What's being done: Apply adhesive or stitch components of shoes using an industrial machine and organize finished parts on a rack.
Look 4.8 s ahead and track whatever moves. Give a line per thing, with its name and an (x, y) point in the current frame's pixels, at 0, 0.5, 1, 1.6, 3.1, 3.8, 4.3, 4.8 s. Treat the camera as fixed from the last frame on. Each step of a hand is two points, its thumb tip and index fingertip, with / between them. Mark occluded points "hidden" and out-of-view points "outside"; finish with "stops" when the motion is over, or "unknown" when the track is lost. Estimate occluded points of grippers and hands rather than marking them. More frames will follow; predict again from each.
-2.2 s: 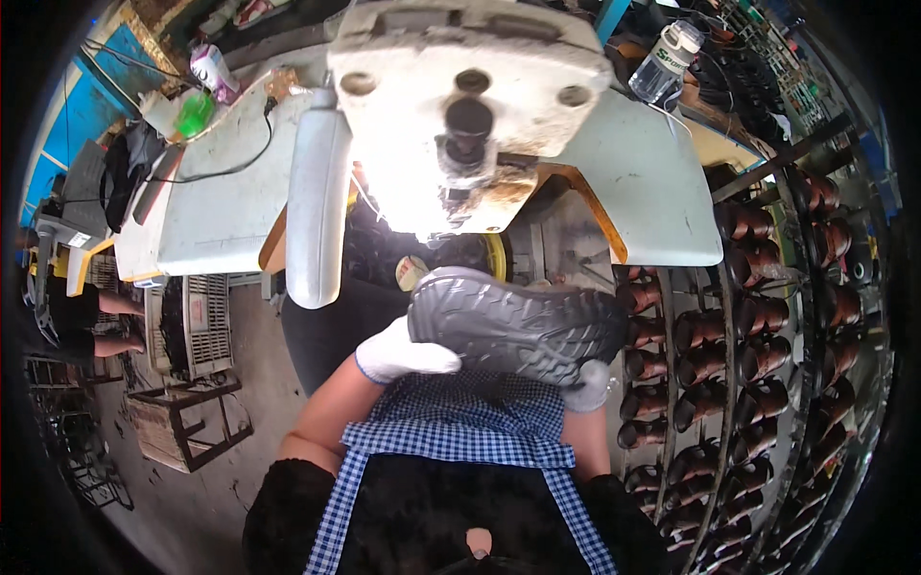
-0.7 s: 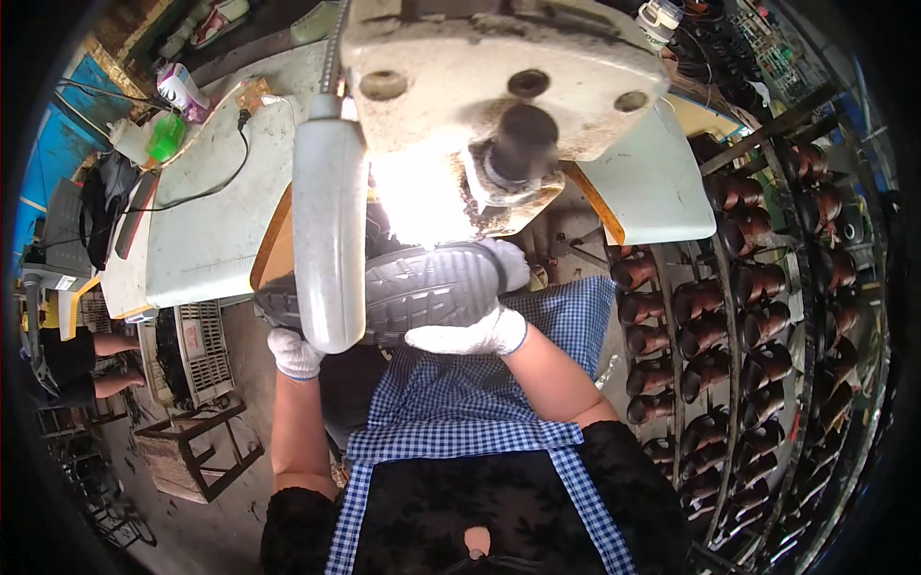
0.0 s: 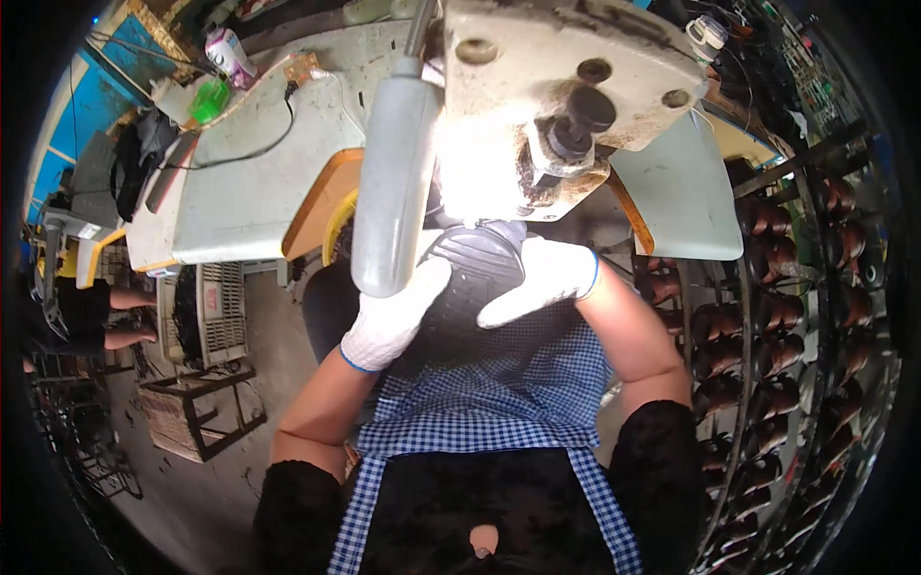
brown leather shoe with black sole: (468, 287) (494, 292) (507, 263) (523, 290) (554, 276) (726, 306) (711, 276) (711, 276)
brown leather shoe with black sole: (718, 321) (718, 321) (718, 321) (718, 321) (718, 321) (709, 322) (704, 323) (573, 346)
left hand: (431, 265)/(436, 237) (441, 276)/(437, 241) (459, 274)/(458, 236) (374, 265)/(390, 247) (452, 270)/(477, 238) (475, 315)/(471, 313) (487, 328)/(486, 326) (500, 326)/(522, 298)
right hand: (481, 316)/(446, 257) (510, 308)/(535, 265) (501, 286)/(490, 232) (543, 267)/(521, 245) (685, 279)/(672, 248) (704, 302)/(718, 302) (698, 332)/(715, 335) (598, 367)/(609, 341)

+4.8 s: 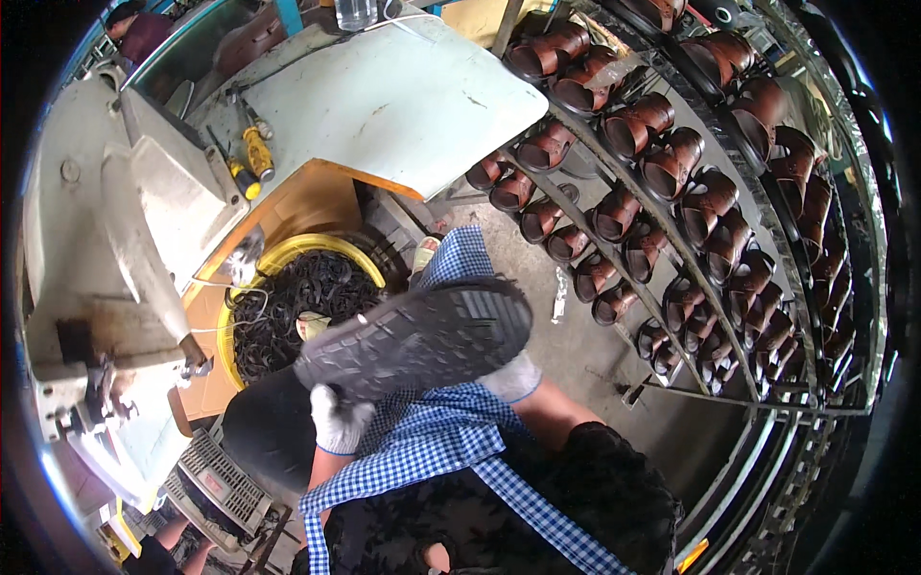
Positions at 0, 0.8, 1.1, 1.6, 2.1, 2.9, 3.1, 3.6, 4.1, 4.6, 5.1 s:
brown leather shoe with black sole: (417, 339) (333, 311) (308, 345) (252, 386) (250, 408) (280, 368) (257, 363) (273, 350) (270, 365) (256, 380) (263, 354)
left hand: (322, 386)/(341, 336) (295, 399)/(286, 309) (252, 445)/(250, 359) (232, 451)/(220, 392) (203, 439)/(211, 379) (261, 371)/(255, 344) (252, 375)/(225, 338) (219, 400)/(196, 377) (197, 404)/(189, 375) (190, 429)/(194, 401) (266, 372)/(245, 328)
right hand: (472, 329)/(468, 295) (452, 272)/(421, 231) (435, 318)/(410, 253) (320, 380)/(293, 322) (283, 406)/(263, 374) (279, 358)/(242, 312) (255, 349)/(239, 317) (387, 203)/(330, 198) (320, 374)/(291, 326) (268, 410)/(248, 368) (292, 377)/(275, 325)

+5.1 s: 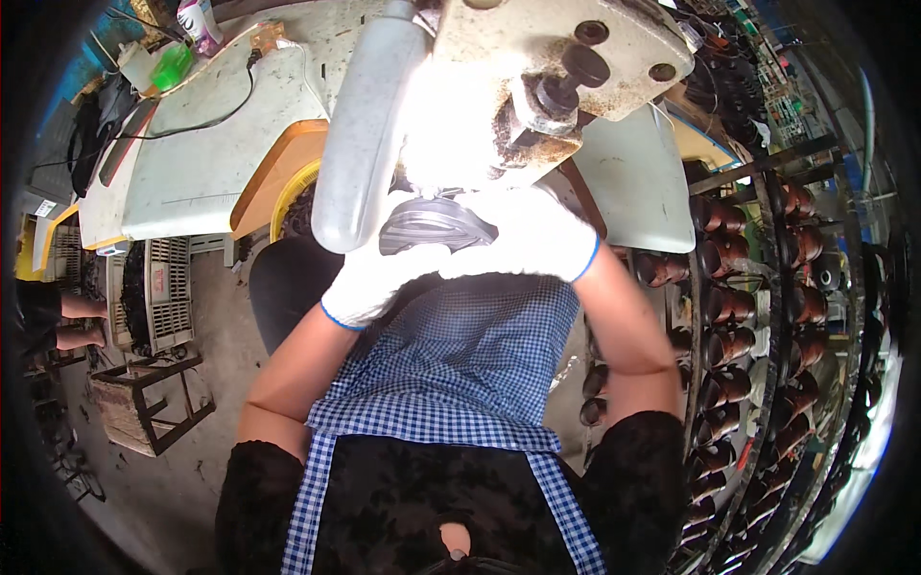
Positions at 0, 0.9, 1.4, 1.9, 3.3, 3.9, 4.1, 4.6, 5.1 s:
brown leather shoe with black sole: (436, 237) (608, 323) (663, 304) stops
brown leather shoe with black sole: (667, 342) (667, 342) (667, 342) (623, 346) (495, 268) (361, 247) (376, 263) (431, 259) (458, 262)
left hand: (442, 255)/(432, 202) (398, 291)/(405, 277) (430, 290)/(429, 281) (460, 296)/(471, 289) (385, 315)/(419, 242) (261, 302)/(275, 232) (261, 307)/(289, 241) (396, 239)/(397, 207) (401, 243)/(402, 204)
right hand: (453, 278)/(458, 225) (642, 358)/(645, 346) (632, 325)/(644, 313) (637, 357)/(637, 350) (541, 319)/(571, 245) (378, 301)/(369, 248) (418, 311)/(392, 251) (446, 268)/(430, 203) (469, 274)/(488, 226)

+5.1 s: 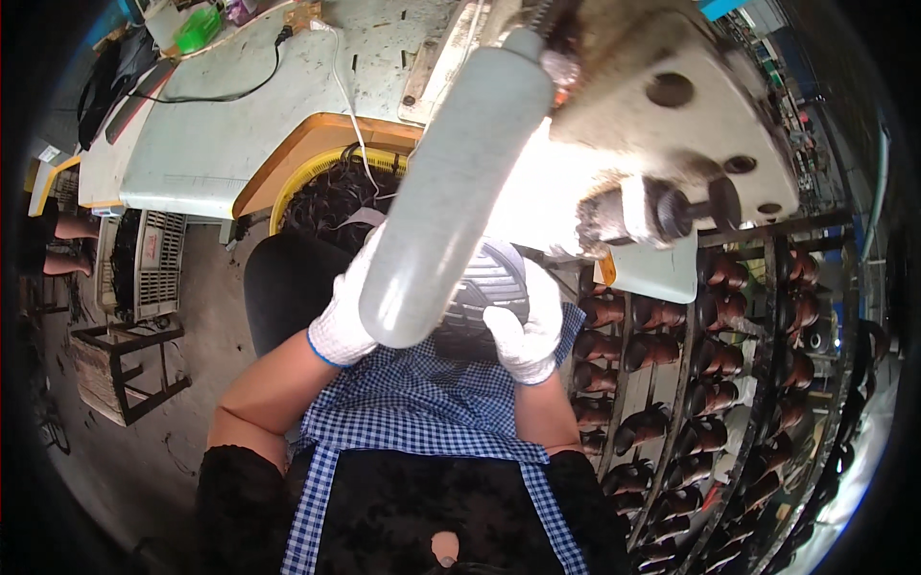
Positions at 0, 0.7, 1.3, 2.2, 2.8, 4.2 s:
brown leather shoe with black sole: (475, 299) (502, 295) (458, 290) (480, 274) (523, 325) (650, 383)
brown leather shoe with black sole: (651, 391) (651, 391) (651, 391) (651, 391) (651, 391) (598, 418)
left hand: (417, 268)/(422, 224) (384, 246)/(404, 217) (300, 215)/(332, 202) (457, 292)/(443, 227) (424, 293)/(456, 273) (460, 330)/(464, 325)
right hand: (480, 309)/(506, 261) (578, 318)/(539, 253) (443, 305)/(457, 259) (503, 287)/(558, 226) (619, 346)/(600, 316) (597, 417)/(619, 420)

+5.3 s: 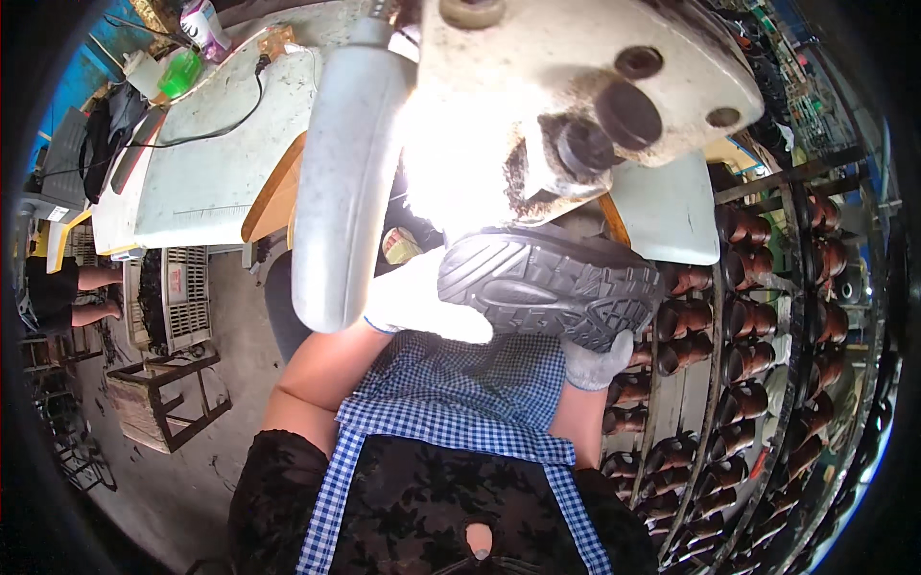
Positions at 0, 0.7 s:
brown leather shoe with black sole: (550, 285) (427, 279)
left hand: (477, 338)/(504, 246) (313, 302)/(339, 234)
right hand: (631, 334)/(612, 282) (482, 327)/(505, 259)

